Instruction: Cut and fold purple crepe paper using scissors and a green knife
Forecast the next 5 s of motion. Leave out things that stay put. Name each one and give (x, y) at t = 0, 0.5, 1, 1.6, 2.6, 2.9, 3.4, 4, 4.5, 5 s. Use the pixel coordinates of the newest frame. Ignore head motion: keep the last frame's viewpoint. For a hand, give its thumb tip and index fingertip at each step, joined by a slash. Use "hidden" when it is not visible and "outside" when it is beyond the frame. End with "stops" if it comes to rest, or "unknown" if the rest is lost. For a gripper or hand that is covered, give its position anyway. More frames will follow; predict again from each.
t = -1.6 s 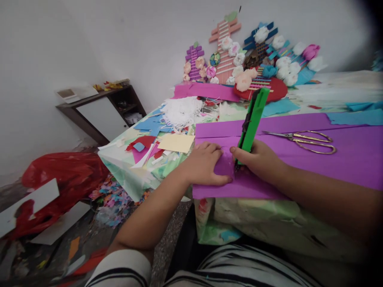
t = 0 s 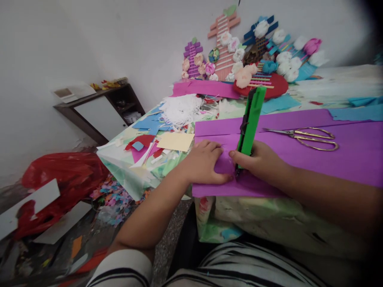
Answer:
green utility knife: (249, 130) (248, 137) (239, 138) (244, 135) (248, 135) (252, 132) (257, 136) (266, 126) (258, 138) (251, 141)
left hand: (231, 180)/(224, 154) (230, 180)/(225, 153) (230, 180)/(226, 154) (230, 180)/(225, 154) (229, 180)/(225, 154) (231, 181)/(225, 153) (231, 181)/(225, 154) (233, 198)/(227, 180) (231, 199)/(232, 194) (230, 202)/(232, 194)
right hand: (229, 156)/(237, 160) (231, 167)/(237, 168) (229, 164)/(231, 163) (229, 159)/(236, 162) (229, 161)/(234, 160) (229, 159)/(234, 159) (230, 166)/(232, 156) (240, 138)/(245, 147) (230, 157)/(238, 160) (231, 161)/(241, 160)

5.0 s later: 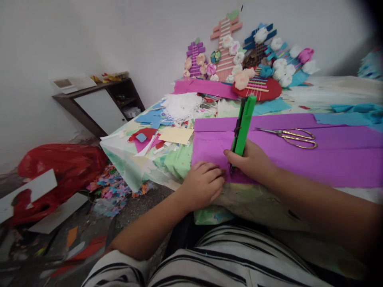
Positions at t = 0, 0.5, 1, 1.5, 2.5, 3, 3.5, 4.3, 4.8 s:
green utility knife: (242, 133) (234, 134) (246, 130) (249, 131) (352, 144) (356, 149) stops
gold-handled scissors: (288, 136) (288, 136) (288, 136) (288, 136) (288, 136) (292, 138) (296, 134) (306, 147) (245, 139)
left hand: (222, 186)/(225, 181) (223, 186)/(225, 180) (223, 185)/(226, 180) (222, 185)/(226, 179) (224, 181)/(228, 177) (218, 183)/(223, 178) (230, 184)/(235, 172) (302, 163)/(296, 146) (222, 187)/(220, 169)
right hand: (225, 152)/(234, 152) (222, 152)/(229, 153) (227, 149)/(234, 152) (227, 153)/(236, 154) (309, 136)/(326, 138) (302, 141)/(302, 136) (287, 131)/(288, 127) (314, 153)/(294, 131) (261, 80)/(242, 112)

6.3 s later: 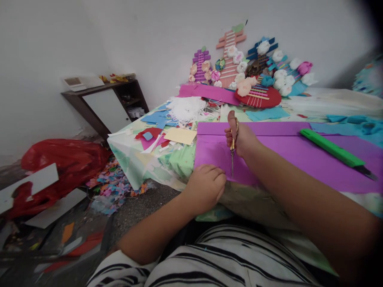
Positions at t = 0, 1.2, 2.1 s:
gold-handled scissors: hidden (278, 133) (249, 147)
small purple crepe paper piece: hidden (213, 152) (212, 125)
left hand: (225, 183)/(225, 180) (220, 154)/(220, 152) (217, 108)/(218, 110)

